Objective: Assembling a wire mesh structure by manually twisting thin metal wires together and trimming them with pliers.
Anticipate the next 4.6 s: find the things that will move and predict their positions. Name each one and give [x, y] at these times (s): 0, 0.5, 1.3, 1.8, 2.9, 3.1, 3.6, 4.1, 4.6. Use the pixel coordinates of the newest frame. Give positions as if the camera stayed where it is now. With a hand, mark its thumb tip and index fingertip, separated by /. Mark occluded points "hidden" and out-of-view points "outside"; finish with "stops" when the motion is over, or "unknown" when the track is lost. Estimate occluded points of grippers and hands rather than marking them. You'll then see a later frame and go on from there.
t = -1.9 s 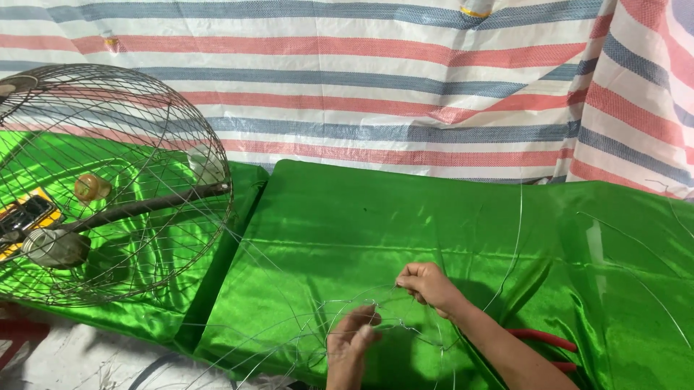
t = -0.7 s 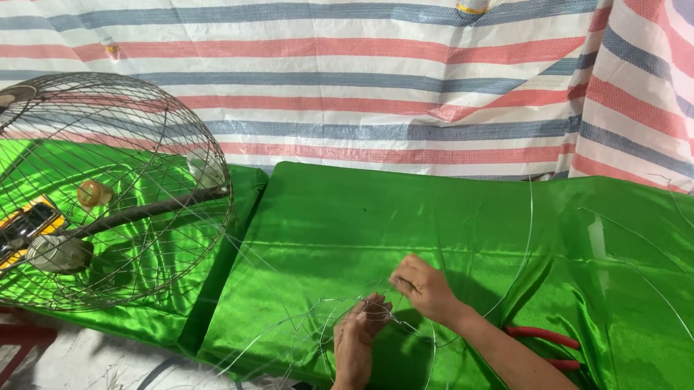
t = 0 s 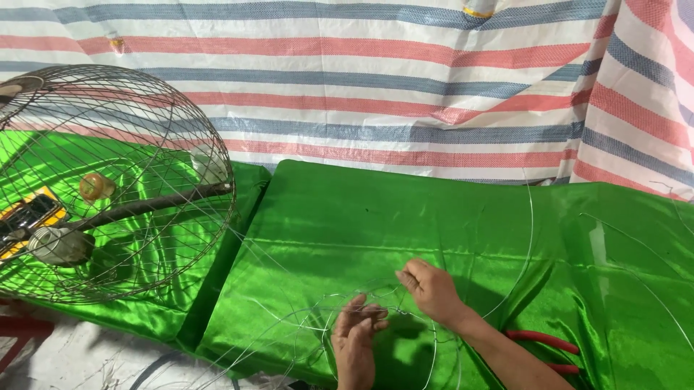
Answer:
wire ring frame with long radiating strands: [382, 329] [377, 333] [374, 331] [388, 307] [384, 299] [383, 291] [387, 294] [394, 299] [389, 295]
left hand: [367, 320]/[367, 299] [353, 315]/[364, 304] [374, 301]/[380, 294] [386, 275]/[391, 269] [360, 251]/[370, 244] [368, 260]/[371, 250] [366, 258]/[375, 258] [376, 261]/[378, 275] [372, 262]/[377, 269]
right hand: [400, 276]/[410, 285] [393, 288]/[389, 276] [374, 300]/[363, 305] [376, 274]/[369, 278] [349, 248]/[365, 254] [351, 234]/[366, 247] [380, 202]/[380, 220] [322, 232]/[316, 215] [375, 135]/[371, 152]

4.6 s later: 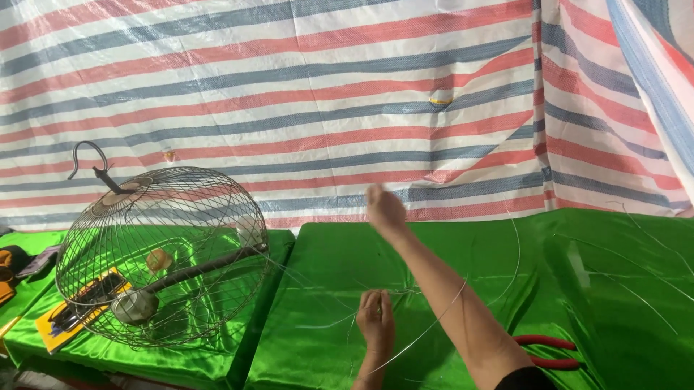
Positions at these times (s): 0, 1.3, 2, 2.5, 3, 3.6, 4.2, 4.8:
left hand: [386, 294]/[391, 300] [384, 286]/[386, 304] [372, 276]/[379, 286] [362, 277]/[376, 286] [364, 277]/[376, 289] [361, 278]/[376, 291] [363, 278]/[376, 291] [387, 297]/[378, 281]
right hand: [373, 189]/[372, 203] [412, 277]/[411, 280] [416, 272]/[416, 285] [417, 278]/[417, 278] [420, 277]/[431, 256] [416, 310]/[407, 297] [414, 299]/[407, 299] [406, 294]/[405, 306]

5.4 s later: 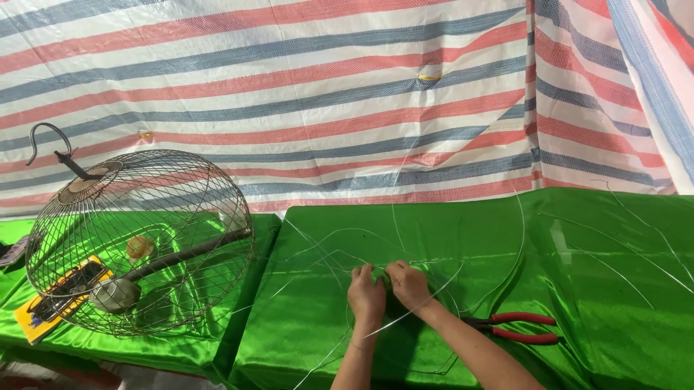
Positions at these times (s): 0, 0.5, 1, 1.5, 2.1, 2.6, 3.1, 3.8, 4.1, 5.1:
right hand: [390, 268]/[390, 280] [399, 276]/[398, 285] [385, 264]/[388, 279] [384, 271]/[383, 275] [395, 282]/[387, 275] [403, 288]/[385, 277] [389, 277]/[380, 273] [380, 268]/[377, 263] [392, 280]/[387, 269] [373, 256]/[363, 251]

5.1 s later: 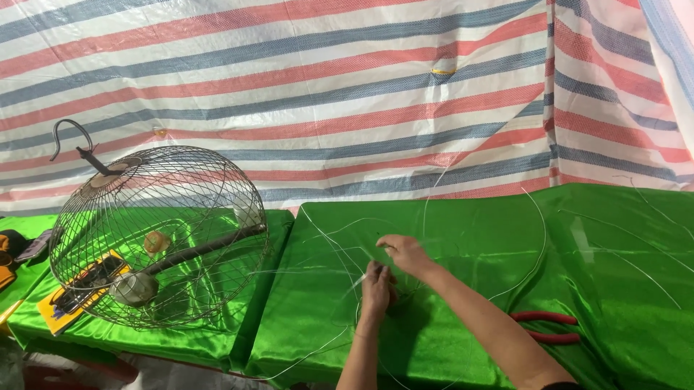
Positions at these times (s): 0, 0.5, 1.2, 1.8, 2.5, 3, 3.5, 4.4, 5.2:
wire ring frame with long radiating strands: [406, 303] [405, 305] [407, 306] [404, 303] [404, 307] [411, 308] [421, 303] [419, 310] [423, 311]
left hand: [385, 268]/[388, 269] [389, 269]/[396, 273] [381, 270]/[390, 277] [373, 265]/[381, 277] [375, 262]/[386, 265] [384, 265]/[381, 263] [401, 294]/[393, 276] [392, 277]/[396, 288] [360, 252]/[377, 266]
right hand: [385, 253]/[375, 247] [388, 262]/[377, 261] [397, 264]/[386, 264] [380, 254]/[386, 256] [388, 282]/[389, 284] [413, 276]/[413, 283] [453, 322]/[455, 335] [449, 358]/[460, 377] [432, 339]/[436, 357]

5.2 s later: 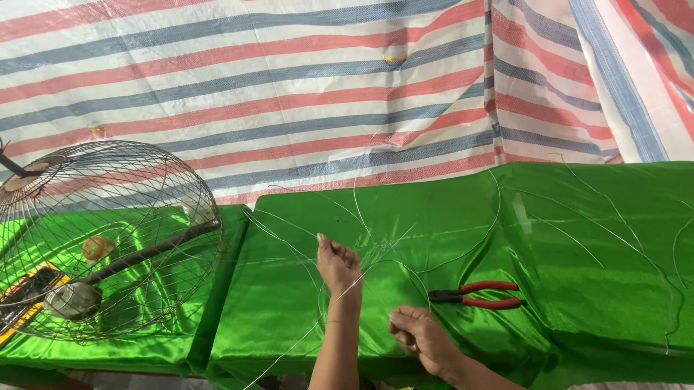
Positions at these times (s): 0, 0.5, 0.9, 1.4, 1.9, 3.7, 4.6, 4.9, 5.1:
left hand: [318, 239]/[335, 252] [326, 235]/[340, 250] [323, 231]/[340, 243] [320, 232]/[334, 244] [316, 235]/[328, 237] [425, 381]/[433, 345] outside/[359, 362] [376, 382]/[374, 388] [369, 363]/[374, 377]
right hand: [391, 317]/[395, 333] [403, 315]/[405, 328] [403, 310]/[397, 318] [395, 316]/[398, 328] [426, 332]/[421, 342] [579, 346]/[562, 318] [377, 379]/[369, 384] [378, 376]/[385, 374] [448, 320]/[443, 298]

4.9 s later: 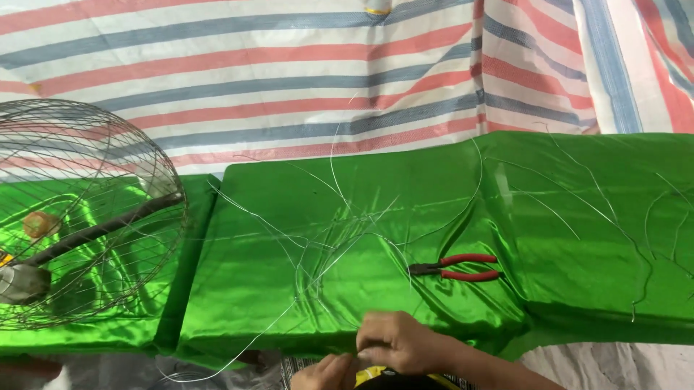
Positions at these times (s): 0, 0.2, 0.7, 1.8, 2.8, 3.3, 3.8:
red-handled pliers: [453, 268] [453, 268] [451, 269] [410, 335] [404, 346] hidden hidden
short piece of thin wire: hidden hidden [361, 295] [364, 296] [365, 310] [362, 325] [342, 325]
left hand: [357, 360]/[355, 367] [349, 341]/[355, 355] [356, 319]/[355, 327] [355, 317]/[363, 324] [353, 328]/[357, 345] [353, 352]/[352, 370] [343, 332]/[353, 327]
right hand: [360, 358]/[366, 355] [430, 296]/[425, 274] [453, 281]/[454, 276] [417, 361]/[414, 347] [401, 365]/[411, 359] unknown

